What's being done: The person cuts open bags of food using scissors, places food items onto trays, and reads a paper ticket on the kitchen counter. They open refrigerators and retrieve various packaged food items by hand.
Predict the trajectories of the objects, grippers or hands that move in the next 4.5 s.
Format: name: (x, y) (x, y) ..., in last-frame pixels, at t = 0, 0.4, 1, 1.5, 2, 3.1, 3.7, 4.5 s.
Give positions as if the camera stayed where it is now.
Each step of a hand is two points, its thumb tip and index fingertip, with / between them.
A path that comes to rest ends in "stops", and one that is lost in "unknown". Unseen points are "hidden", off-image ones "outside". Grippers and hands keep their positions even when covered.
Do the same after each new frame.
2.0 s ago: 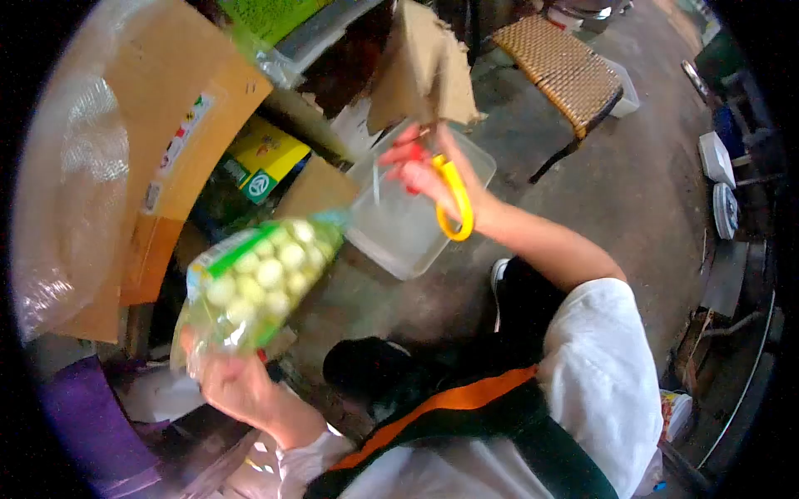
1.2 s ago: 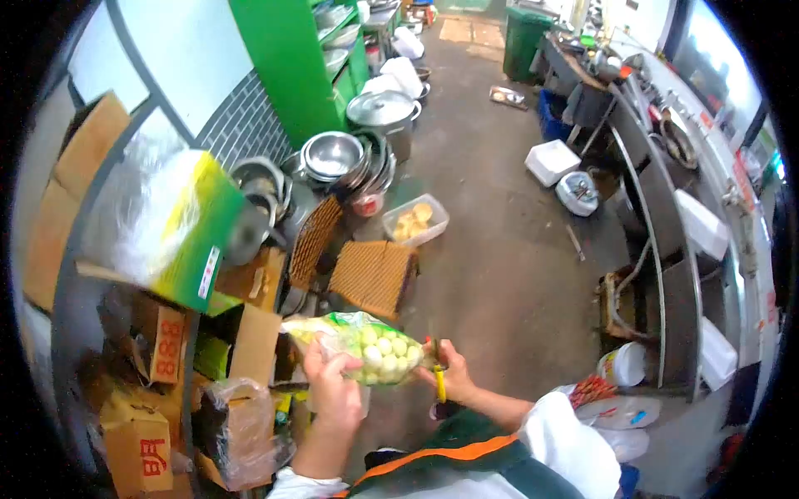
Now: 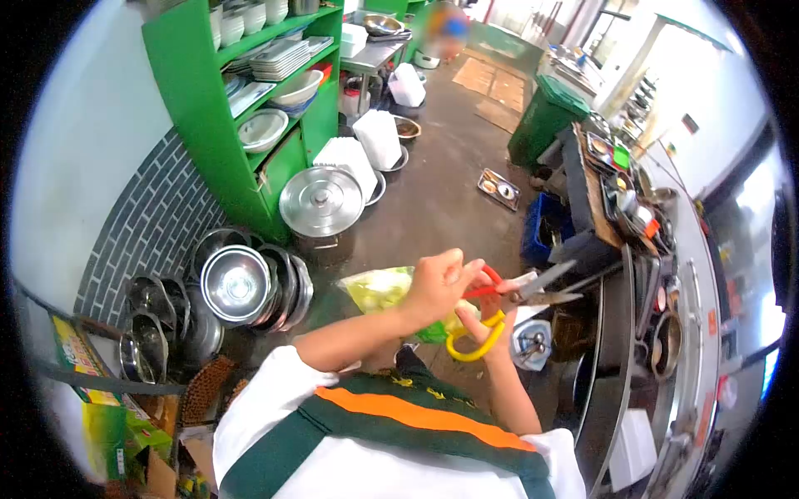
green and clear bag of quail eggs: (390, 294) (424, 152) (412, 64) (396, 52) (370, 54) (375, 49) stops
red and yellow handled scissors: (502, 297) (478, 146) (445, 57) (398, 41) (376, 40) (381, 33) stops
left hand: (481, 264)/(449, 281) (468, 118)/(457, 129) (441, 47)/(432, 55) (390, 33)/(391, 39) (374, 47)/(367, 43) (374, 38)/(372, 37) stops
right hand: (457, 313)/(493, 289) (460, 148)/(469, 135) (437, 57)/(441, 53) (397, 43)/(395, 38) (374, 43)/(373, 40) (379, 36)/(378, 34) (391, 35)/(383, 31) (389, 34)/(380, 31)

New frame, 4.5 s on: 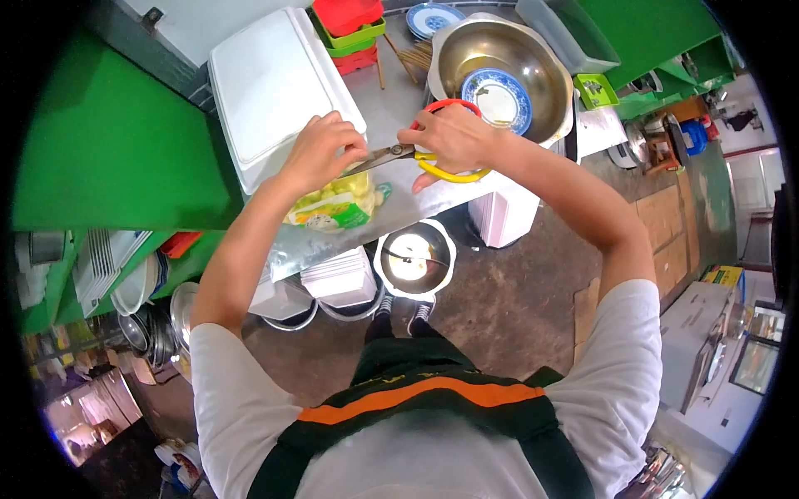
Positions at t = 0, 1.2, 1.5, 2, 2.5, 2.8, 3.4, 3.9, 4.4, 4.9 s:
green and clear bag of quail eggs: (332, 200) (330, 199) (325, 199) (322, 202) (330, 198) (340, 197) (336, 196) (334, 203) (316, 222) (323, 246)
red and yellow handled scissors: (415, 150) (372, 162) (374, 169) (366, 178) (374, 182) (376, 182) (455, 199) (459, 236) (428, 233) (397, 233)
left hand: (361, 156)/(360, 153) (359, 141)/(359, 136) (252, 189)/(243, 155) (277, 184)/(274, 180) (293, 174)/(290, 172) (305, 171)/(302, 170) (282, 173)/(286, 175) (287, 170)/(294, 178) (261, 190)/(264, 195) (259, 205)/(264, 210)
right hand: (421, 190)/(410, 140) (369, 191)/(361, 150) (372, 193)/(371, 153) (360, 212)/(366, 157) (357, 215)/(377, 164) (360, 208)/(378, 166) (436, 197)/(454, 207) (451, 238)/(452, 246) (411, 240)/(416, 228) (372, 246)/(386, 220)

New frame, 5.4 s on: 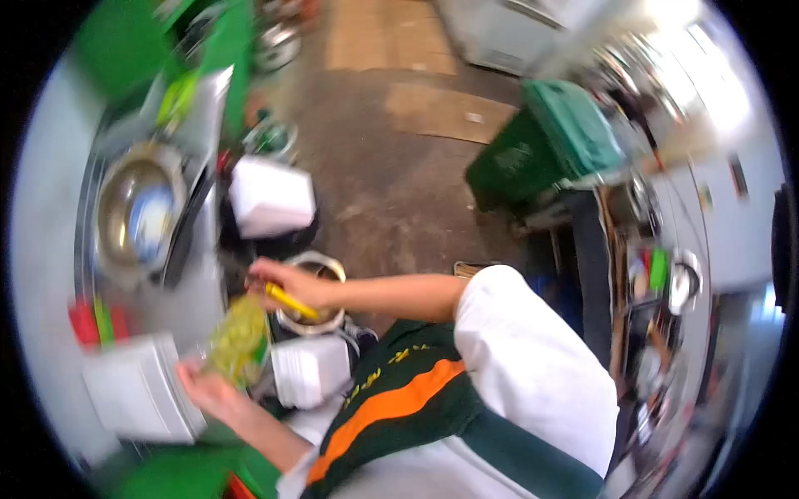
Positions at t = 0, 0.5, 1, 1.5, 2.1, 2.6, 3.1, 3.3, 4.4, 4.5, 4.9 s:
green and clear bag of quail eggs: (237, 343) (397, 140) (471, 44) (504, 10) (567, 35) (612, 66) (638, 84) (644, 82) (631, 58) (632, 57) (648, 73)
red and yellow handled scissors: (272, 289) (486, 139) (566, 88) (588, 78) (598, 64) (621, 102) (648, 117) (656, 116) (608, 46) (611, 44) (615, 48)
left hand: (178, 367)/(185, 364) (330, 99)/(342, 106) (449, 12)/(451, 14) outside (571, 18)/(573, 20) (616, 54)/(617, 54) (637, 74)/(637, 74) (642, 72)/(642, 72) (626, 50)/(628, 52) (628, 50)/(629, 52) (644, 64)/(645, 65)
right hand: (262, 304)/(253, 283) (464, 145)/(468, 128) (560, 84)/(563, 85) (583, 77)/(590, 81) (595, 65)/(602, 69) (616, 102)/(622, 107) (644, 117)/(648, 122) (654, 116)/(658, 121) (608, 48)/(608, 47) (612, 49)/(611, 47) (643, 85)/(641, 80)

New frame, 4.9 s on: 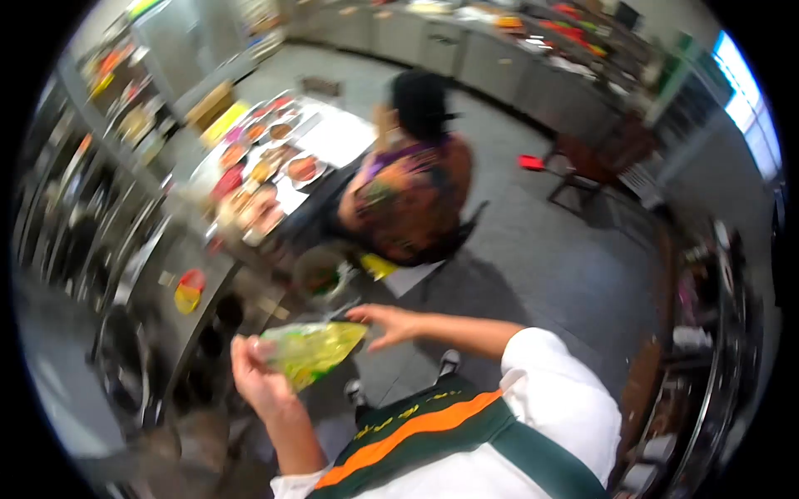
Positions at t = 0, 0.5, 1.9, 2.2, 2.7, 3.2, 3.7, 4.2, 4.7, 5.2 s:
green and clear bag of quail eggs: (310, 352) (549, 216) (531, 43) (521, 27) (505, 24) (499, 24) (496, 26) (497, 25) (497, 22) (494, 16)
steel tray of meatballs: hidden (534, 48) (534, 48) (534, 48) (534, 48) (534, 47) (535, 44) (554, 59) (557, 49) (541, 28)
left hand: (238, 339)/(245, 349) (528, 154)/(534, 159) (520, 23)/(521, 23) (510, 12)/(510, 12) (495, 12)/(497, 12) (488, 14)/(491, 14) stops
right hand: (370, 347)/(348, 312) (537, 253)/(539, 226) (537, 55)/(533, 59) (528, 36)/(526, 39) (513, 33)/(510, 34) (523, 47)/(518, 49) (530, 47)/(527, 49) (554, 62)/(557, 64) (555, 53)/(557, 55) (497, 16)/(495, 15)

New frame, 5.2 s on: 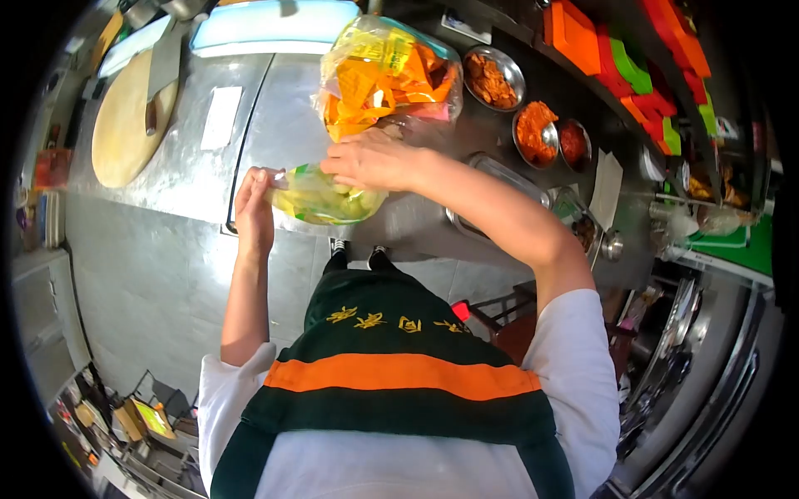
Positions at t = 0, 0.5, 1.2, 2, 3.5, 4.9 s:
green and clear bag of quail eggs: (325, 197) (309, 189) (308, 191) (290, 196) (290, 198) (315, 206)
left hand: (263, 173)/(273, 178) (324, 208)/(323, 194) (320, 216)/(324, 206) (314, 223)/(318, 216) (315, 211)/(318, 204) (296, 176)/(286, 176)
right hand: (344, 177)/(330, 168) (320, 162)/(322, 156) (320, 162)/(315, 159) (319, 186)/(303, 177) (309, 171)/(315, 168) (351, 203)/(338, 197)

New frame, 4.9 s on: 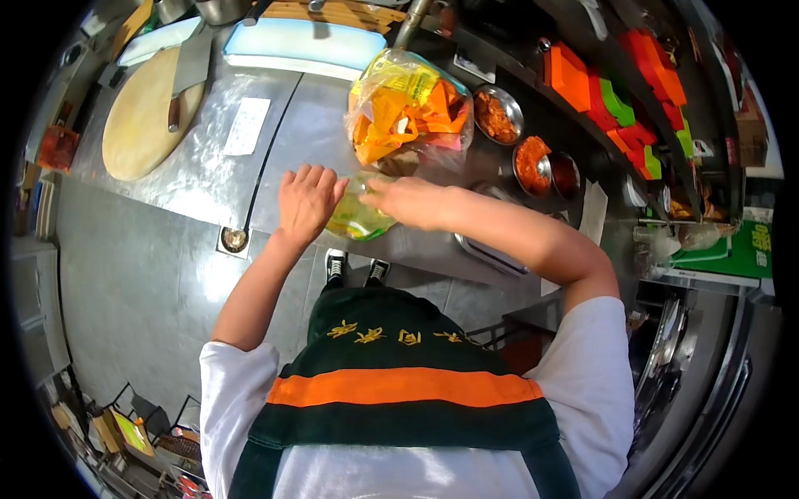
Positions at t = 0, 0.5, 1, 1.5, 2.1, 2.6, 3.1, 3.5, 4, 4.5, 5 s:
green and clear bag of quail eggs: (355, 212) (370, 205) (376, 202) (393, 196) (411, 189) (418, 192) (406, 197) (383, 198) (374, 195) (387, 192) (403, 192)
handful of peeled quail eggs: hidden hidden hidden (410, 195) (458, 169) (490, 213) (513, 215) stops
handful of peeled quail eggs: hidden hidden hidden hidden hidden hidden hidden hidden (397, 193) (423, 174) (500, 225)
left hand: (340, 182)/(331, 181) (353, 178)/(342, 184) (362, 159)/(347, 172) (391, 143)/(380, 157) (413, 132)/(401, 145) (409, 137)/(398, 150) (405, 144)/(393, 159) (380, 150)/(370, 163) (372, 131)/(363, 144) (383, 132)/(373, 143) (393, 136)/(379, 149)
right hand: (387, 212)/(374, 207) (396, 216)/(387, 211) (393, 214)/(385, 210) (412, 211)/(411, 198) (439, 176)/(438, 168) (484, 216)/(491, 209) (432, 193)/(421, 189) (401, 210)/(399, 207) (390, 194)/(378, 184) (426, 184)/(413, 173) (501, 232)/(504, 221)

